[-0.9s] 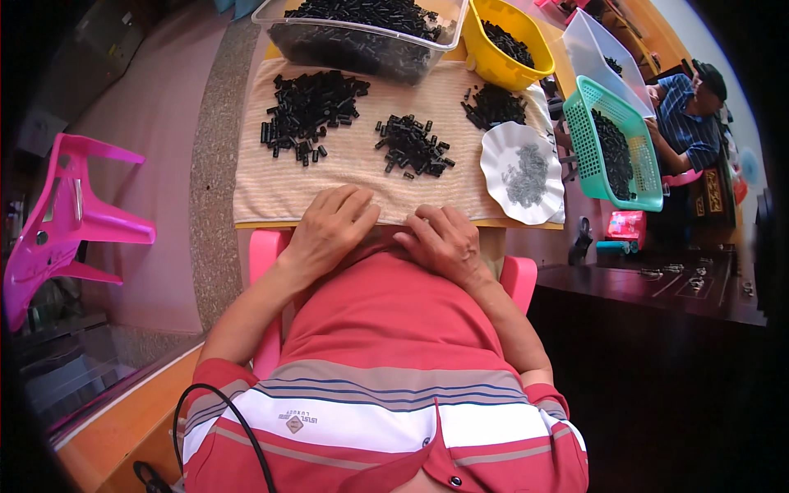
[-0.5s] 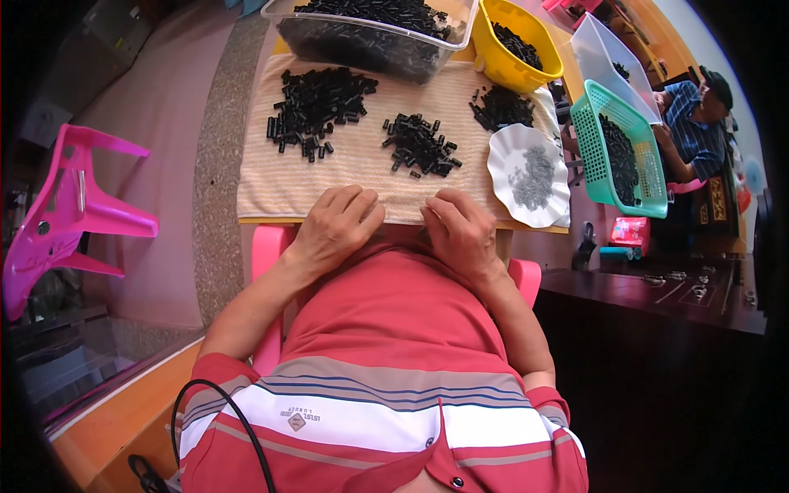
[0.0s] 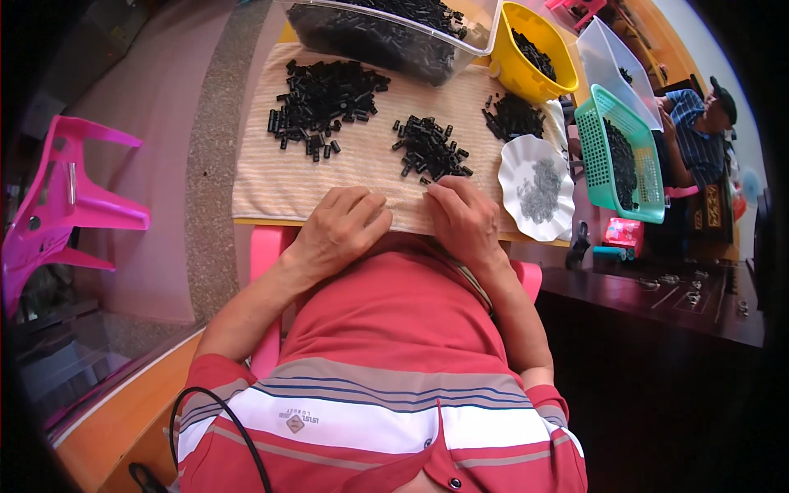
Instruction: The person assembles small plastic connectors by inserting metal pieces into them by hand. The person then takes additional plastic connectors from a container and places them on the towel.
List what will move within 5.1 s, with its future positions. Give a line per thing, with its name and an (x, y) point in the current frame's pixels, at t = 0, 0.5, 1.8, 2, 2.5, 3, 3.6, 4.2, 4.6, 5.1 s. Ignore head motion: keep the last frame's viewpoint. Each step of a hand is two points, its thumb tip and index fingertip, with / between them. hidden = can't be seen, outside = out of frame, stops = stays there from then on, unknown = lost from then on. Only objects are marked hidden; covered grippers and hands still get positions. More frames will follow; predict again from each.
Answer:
large clear plastic bin of black connectors: (387, 27) (387, 27) (387, 27) (387, 27) (387, 27) (387, 27) (387, 27) outside (380, 2) (376, 6)
left hand: (375, 227)/(380, 215) (375, 225)/(378, 210) (266, 152)/(253, 146) (265, 153)/(254, 146) (266, 157)/(254, 153) (268, 163)/(255, 153) (362, 41)/(358, 5) (386, 28)/(355, 17) (386, 28)/(353, 20) (382, 34)/(356, 24)
right hand: (432, 196)/(435, 189) (436, 219)/(442, 216) (429, 232)/(436, 218) (433, 228)/(436, 217) (438, 230)/(439, 218) (443, 222)/(441, 215) stops

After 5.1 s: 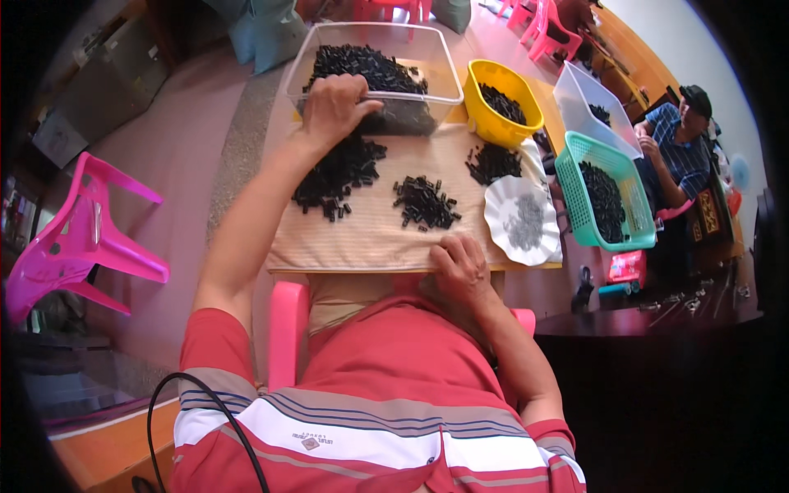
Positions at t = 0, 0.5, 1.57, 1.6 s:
left hand: (380, 103)/(360, 95) (363, 126)/(357, 110) (341, 177)/(335, 173) (341, 177)/(335, 173)
right hand: (441, 260)/(437, 252) (442, 257)/(438, 250) (378, 212)/(376, 200) (372, 213)/(368, 199)

